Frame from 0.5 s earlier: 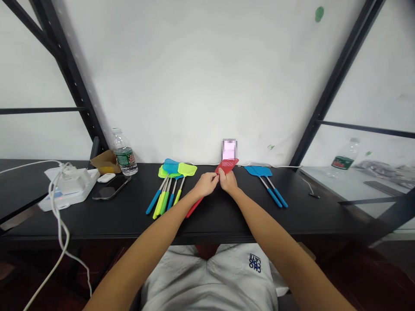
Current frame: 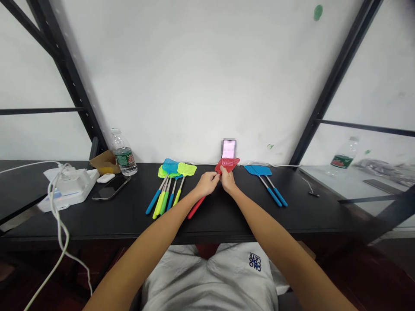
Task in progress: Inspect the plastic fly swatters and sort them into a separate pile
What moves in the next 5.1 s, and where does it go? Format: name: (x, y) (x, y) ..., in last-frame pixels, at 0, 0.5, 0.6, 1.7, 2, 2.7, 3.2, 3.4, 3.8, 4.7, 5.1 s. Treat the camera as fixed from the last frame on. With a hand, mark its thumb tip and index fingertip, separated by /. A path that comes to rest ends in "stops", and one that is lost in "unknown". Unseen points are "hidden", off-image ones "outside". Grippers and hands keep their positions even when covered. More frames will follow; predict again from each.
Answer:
red fly swatter head: (228, 164) (228, 162) (228, 162) (235, 161) (231, 160) (232, 156) (246, 153) (236, 159) (221, 175) stops
right hand: (222, 166)/(220, 174) (221, 164)/(222, 172) (222, 164)/(222, 172) (232, 163)/(229, 171) (225, 162)/(225, 169) (228, 162)/(229, 166) (241, 157)/(241, 161) (232, 163)/(233, 165) (222, 178)/(229, 178) (216, 173)/(220, 182) (221, 171)/(224, 177)

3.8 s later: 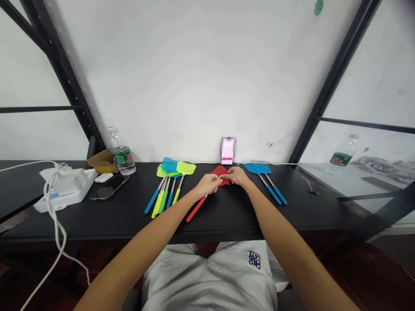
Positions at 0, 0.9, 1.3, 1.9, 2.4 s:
red fly swatter handle with metal rod: (202, 200) (199, 203) (203, 196) (211, 181) (215, 178)
left hand: (224, 180)/(219, 185) (216, 178)/(215, 180) stops
right hand: (221, 176)/(228, 176) (215, 171)/(219, 181) (220, 169)/(223, 176) (222, 163)/(228, 171) (219, 165)/(227, 172)

